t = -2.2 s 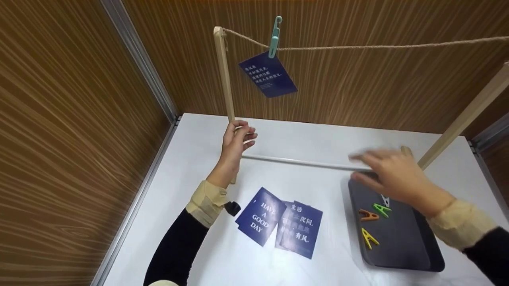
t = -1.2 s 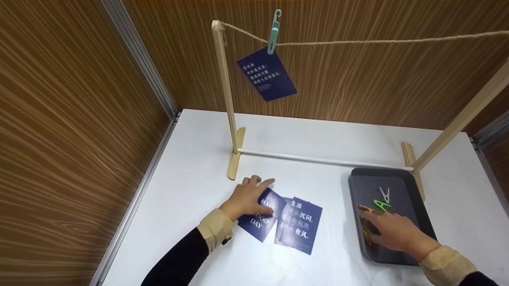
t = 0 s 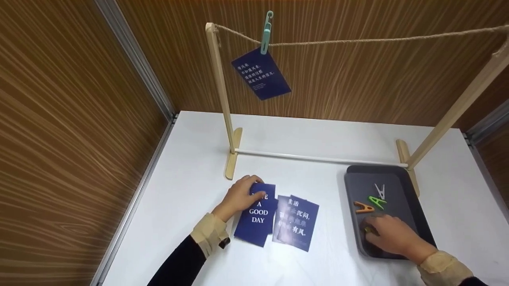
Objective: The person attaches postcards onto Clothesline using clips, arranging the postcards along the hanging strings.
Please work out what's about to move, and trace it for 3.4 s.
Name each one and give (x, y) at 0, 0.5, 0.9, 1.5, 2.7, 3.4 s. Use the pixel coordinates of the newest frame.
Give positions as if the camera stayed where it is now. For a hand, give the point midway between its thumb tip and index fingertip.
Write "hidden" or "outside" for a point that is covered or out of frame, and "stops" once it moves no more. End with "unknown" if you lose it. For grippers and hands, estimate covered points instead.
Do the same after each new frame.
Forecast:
navy HAVE A GOOD DAY postcard: (257, 214) (267, 189) (273, 185) (285, 183) (302, 117) (296, 87)
yellow clothespin: (367, 223) (370, 217) (361, 216) (362, 178) (327, 44) (310, 28)
left hand: (268, 187) (260, 172) (264, 168) (276, 164) (285, 102) (281, 78)
right hand: (369, 230) (363, 217) (366, 212) (361, 178) (331, 38) (315, 14)

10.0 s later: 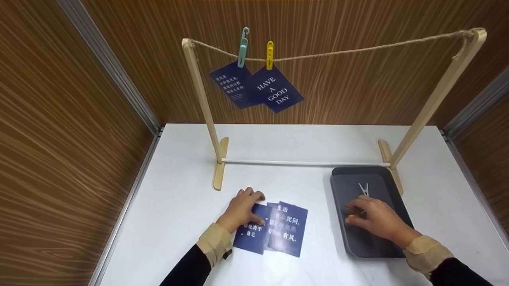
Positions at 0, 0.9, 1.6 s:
navy postcard with Chinese quote (所谓的命运): (252, 228) (284, 188) (312, 105)
orange clothespin: hidden (361, 173) (341, 45)
left hand: (269, 209) (274, 158) (292, 90)
right hand: (350, 212) (356, 168) (342, 39)

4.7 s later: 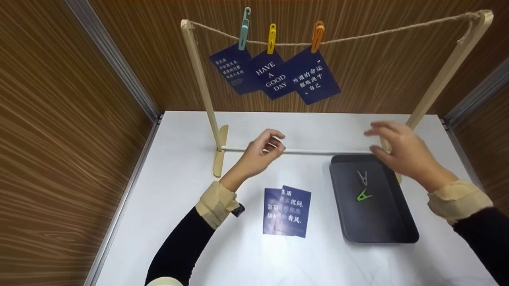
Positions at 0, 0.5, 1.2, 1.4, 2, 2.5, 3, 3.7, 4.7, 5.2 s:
navy postcard with large Chinese text (生活沉闷): (293, 211) (293, 211) (290, 216) (292, 213) (294, 220) (311, 209) (329, 170) (338, 99) (344, 84) (347, 86)
green clothespin: (363, 195) (363, 195) (359, 202) hidden hidden hidden (364, 180) (389, 92) (359, 31) (353, 44)

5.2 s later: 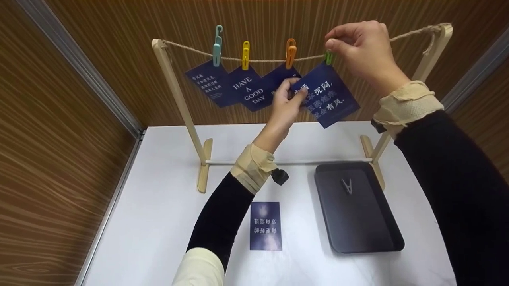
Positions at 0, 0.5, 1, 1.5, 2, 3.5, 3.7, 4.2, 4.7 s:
navy postcard with large Chinese text (生活沉闷): (325, 95) (323, 96) (324, 96) (322, 93) (316, 85) stops
navy postcard with two lines of Chinese text: (266, 226) (266, 226) (266, 226) (266, 226) (266, 226) (268, 238) (270, 239) (273, 228) (289, 180)
gray clothespin: (348, 186) (348, 186) (348, 186) (348, 186) (348, 186) (343, 208) (341, 209) (346, 197) (351, 173)
left hand: (309, 85) (308, 86) (307, 89) (304, 99) (283, 130) (271, 220) (271, 219) (275, 203) (290, 165)
right hand: (331, 38) (326, 43) (323, 46) (336, 42) (356, 120) (346, 208) (344, 205) (347, 193) (350, 168)

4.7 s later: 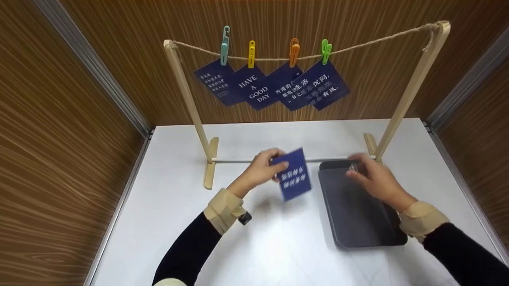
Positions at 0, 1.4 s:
navy postcard with two lines of Chinese text: (291, 174) (355, 82)
gray clothespin: (352, 168) (370, 31)
left hand: (293, 160) (343, 81)
right hand: (352, 164) (373, 21)

